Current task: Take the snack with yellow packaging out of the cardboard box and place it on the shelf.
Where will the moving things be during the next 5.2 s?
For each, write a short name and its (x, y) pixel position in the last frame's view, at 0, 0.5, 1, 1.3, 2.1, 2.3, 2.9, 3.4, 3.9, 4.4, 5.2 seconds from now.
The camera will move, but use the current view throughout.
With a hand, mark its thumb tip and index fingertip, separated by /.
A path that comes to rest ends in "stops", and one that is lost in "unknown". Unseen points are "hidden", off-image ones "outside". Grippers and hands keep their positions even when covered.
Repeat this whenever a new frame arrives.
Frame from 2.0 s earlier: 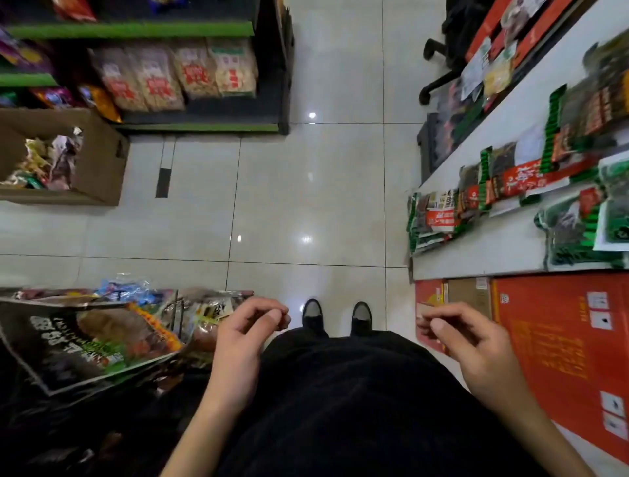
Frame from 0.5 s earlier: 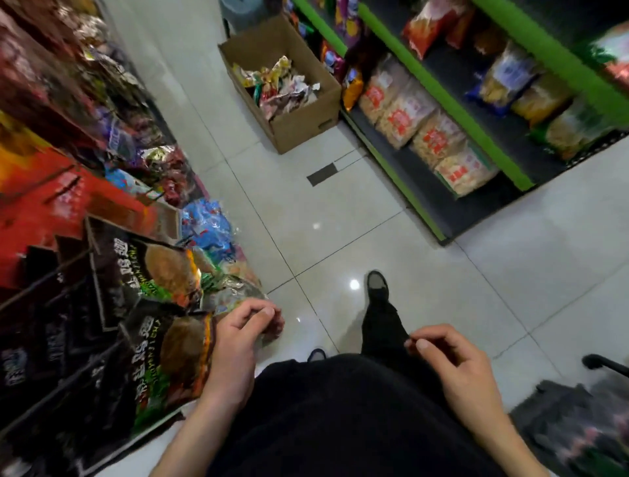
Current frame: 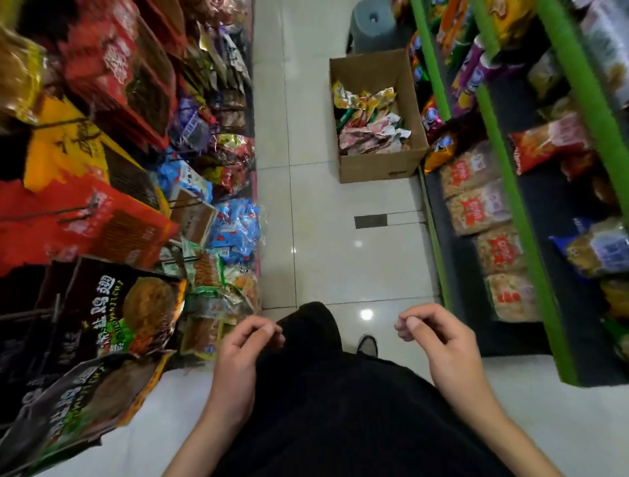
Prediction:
left hand: (270, 328)/(281, 335) (278, 135)/(283, 134) (278, 19)/(286, 7) outside outside outside outside outside outside (369, 42)/(369, 43) (363, 102)/(371, 114)
right hand: (406, 321)/(400, 323) (388, 130)/(380, 124) (370, 5)/outside outside outside outside outside outside outside (353, 44)/(353, 40) (348, 98)/(357, 108)

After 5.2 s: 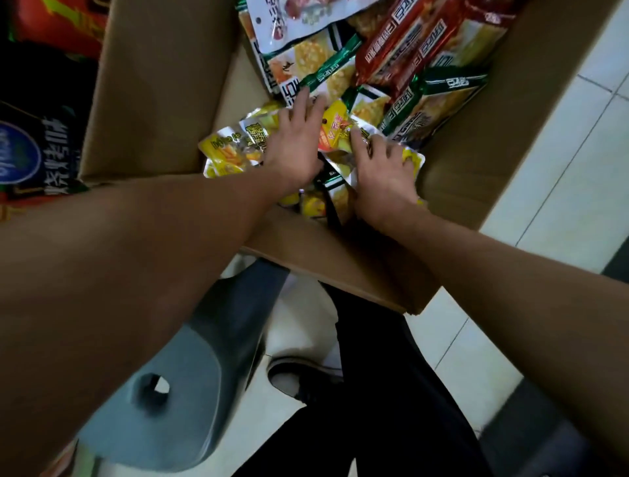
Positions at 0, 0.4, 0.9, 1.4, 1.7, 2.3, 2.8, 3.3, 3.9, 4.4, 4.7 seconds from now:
yellow snack packet: (393, 162) (365, 132) (359, 134) (355, 138) (355, 138) (358, 143) (356, 143) (356, 149) (434, 184) hidden hidden
yellow snack packet: (246, 146) (256, 142) (263, 142) (285, 165) (299, 172) (308, 186) (305, 183) (311, 189) (255, 136) hidden hidden
left hand: (315, 165)/(318, 98) (285, 185)/(269, 171) (307, 192)/(297, 172) (278, 161)/(264, 97) (296, 206)/(299, 150) (290, 213)/(301, 162) (290, 209)/(301, 161) (296, 202)/(299, 181) (238, 181)/(229, 98) unknown
right hand: (361, 190)/(359, 127) (360, 161)/(368, 140) (356, 164)/(363, 141) (351, 172)/(348, 160) (344, 178)/(343, 165) (344, 182)/(348, 169) (341, 181)/(345, 165) (344, 182)/(345, 166) (394, 191)/(402, 181) unknown

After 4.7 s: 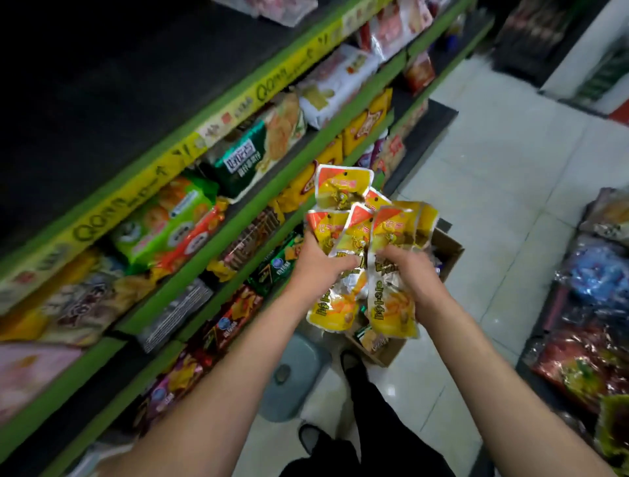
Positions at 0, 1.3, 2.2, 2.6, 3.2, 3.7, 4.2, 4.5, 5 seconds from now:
yellow snack packet: (418, 231) (85, 224) (81, 226) (6, 213) outside outside (12, 178) outside outside
yellow snack packet: (391, 270) (68, 344) outside outside outside outside outside outside outside
yellow snack packet: (344, 270) (56, 380) outside outside outside outside outside outside outside
yellow snack packet: (342, 187) outside outside outside outside outside outside outside outside
yellow snack packet: (324, 228) outside outside outside outside outside outside outside outside
left hand: (363, 260)/(327, 223) (45, 319)/outside outside outside outside outside outside outside outside
right hand: (373, 252)/(370, 243) outside/(54, 259) (26, 208)/(36, 248) outside outside outside (8, 177)/(2, 141) outside outside

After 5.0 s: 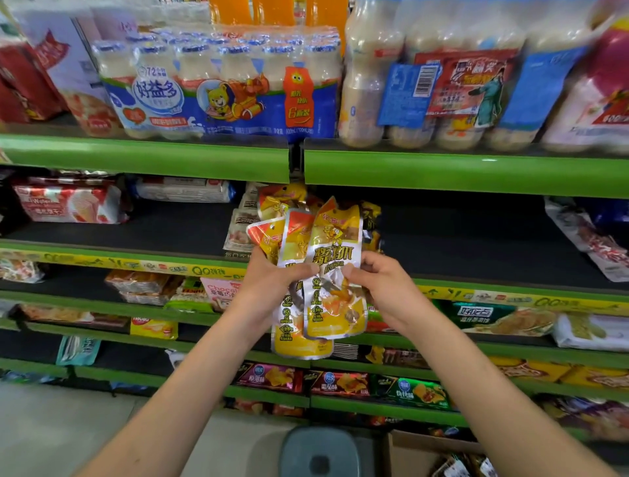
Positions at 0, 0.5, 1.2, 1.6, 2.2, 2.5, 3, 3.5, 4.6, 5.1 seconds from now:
yellow snack packet: (334, 272) (383, 258) (409, 251) (409, 234) (397, 238) (396, 239) (401, 244) stops
yellow snack packet: (293, 290) (306, 282) (294, 279) (296, 279) (300, 283) (306, 278) (344, 273) (360, 268) (352, 292) (442, 252)
yellow snack packet: (281, 200) (274, 201) (263, 199) (264, 198) (271, 199) (276, 197) (305, 197) (311, 199) (315, 209) (326, 201)
yellow snack packet: (265, 238) (261, 238) (249, 235) (251, 236) (256, 237) (263, 233) (297, 232) (322, 282) (306, 300) (344, 285)
left hand: (319, 270)/(290, 241) (315, 263)/(293, 241) (303, 260)/(282, 237) (306, 261)/(284, 239) (312, 264)/(289, 241) (318, 260)/(293, 240) (348, 252)/(322, 231) (330, 237)/(323, 234) (329, 268)/(331, 260) (350, 244)/(346, 241)
right hand: (341, 270)/(338, 270) (388, 248)/(384, 254) (401, 256)/(407, 238) (401, 228)/(416, 228) (407, 235)/(410, 220) (408, 238)/(411, 229) (333, 296)/(345, 264) (358, 291)/(360, 276) (335, 302)/(340, 289) (443, 238)/(458, 225)

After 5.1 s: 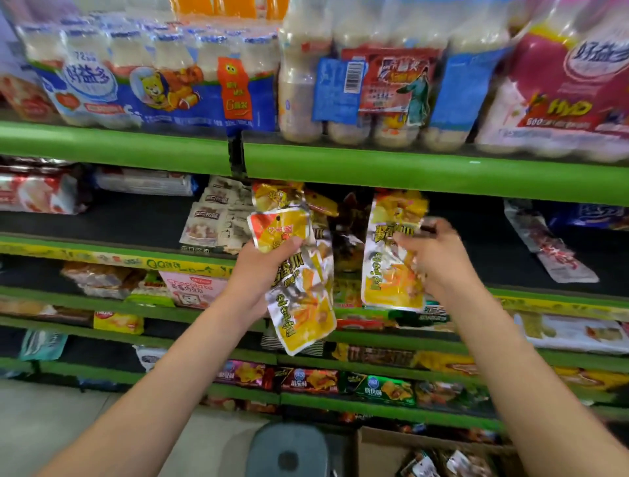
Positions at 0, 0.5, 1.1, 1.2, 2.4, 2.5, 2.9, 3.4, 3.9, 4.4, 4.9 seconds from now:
yellow snack packet: (395, 251) (399, 236) (405, 237) (404, 235) (386, 224) stops
yellow snack packet: (320, 231) (328, 231) (346, 228) (344, 228) (337, 239) (331, 243) (332, 240) (311, 223) (300, 229) (297, 223) (298, 224)
yellow snack packet: (277, 197) (279, 197) (301, 194) (297, 194) (294, 198) (286, 199) (225, 189) (196, 188) (211, 189) (215, 187) (269, 202)
yellow snack packet: (293, 280) (300, 286) (315, 280) (312, 278) (303, 284) (297, 282) (240, 266) (208, 268) (217, 271) (220, 268) (252, 267)
left hand: (299, 240)/(299, 237) (304, 242)/(299, 242) (321, 235)/(317, 233) (318, 236)/(315, 233) (307, 242)/(308, 238) (300, 243)/(303, 239) (244, 227)/(248, 224) (211, 226)/(213, 220) (222, 227)/(225, 221) (227, 222)/(232, 212) (266, 221)/(266, 221)
right hand: (393, 237)/(409, 224) (393, 226)/(402, 212) (416, 230)/(416, 214) (414, 229)/(412, 215) (346, 228)/(345, 227) (323, 249)/(330, 229) (345, 245)/(351, 217) (325, 220)/(330, 198) (310, 220)/(323, 209) (321, 214)/(314, 207) (291, 210)/(288, 217)

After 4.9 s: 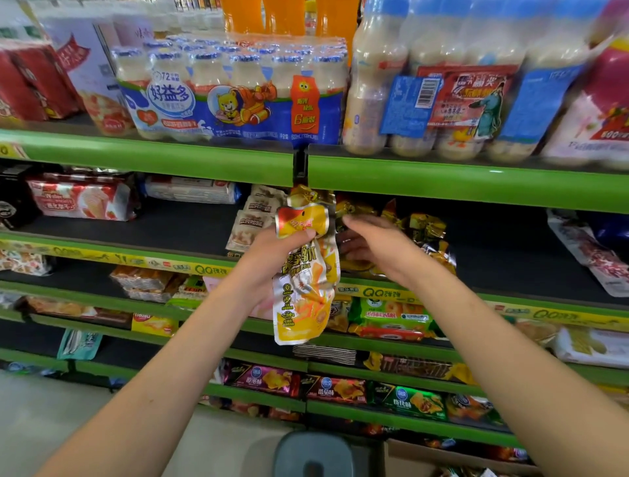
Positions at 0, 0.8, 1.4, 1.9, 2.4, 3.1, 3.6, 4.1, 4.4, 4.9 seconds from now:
yellow snack packet: (319, 211) (396, 237) (377, 261) (379, 259) (377, 255) (381, 254) (383, 236) (379, 239) stops
yellow snack packet: (304, 274) (302, 262) (316, 259) (320, 257) (319, 256) (318, 254) (308, 256) (319, 255) (374, 254) (416, 244)
left hand: (318, 230)/(317, 230) (309, 216)/(301, 214) (317, 235)/(309, 221) (306, 232)/(313, 232) (309, 231)/(317, 228) (309, 227)/(314, 223) (299, 229)/(303, 225) (312, 226)/(315, 222) (368, 219)/(372, 205) (378, 240)/(377, 218)
right hand: (339, 219)/(335, 225) (415, 226)/(409, 226) (397, 265)/(398, 269) (398, 264)/(395, 269) (395, 264)/(393, 267) (401, 256)/(392, 255) (397, 230)/(393, 226) (404, 235)/(406, 222) (387, 236)/(392, 223) (417, 231)/(430, 219)

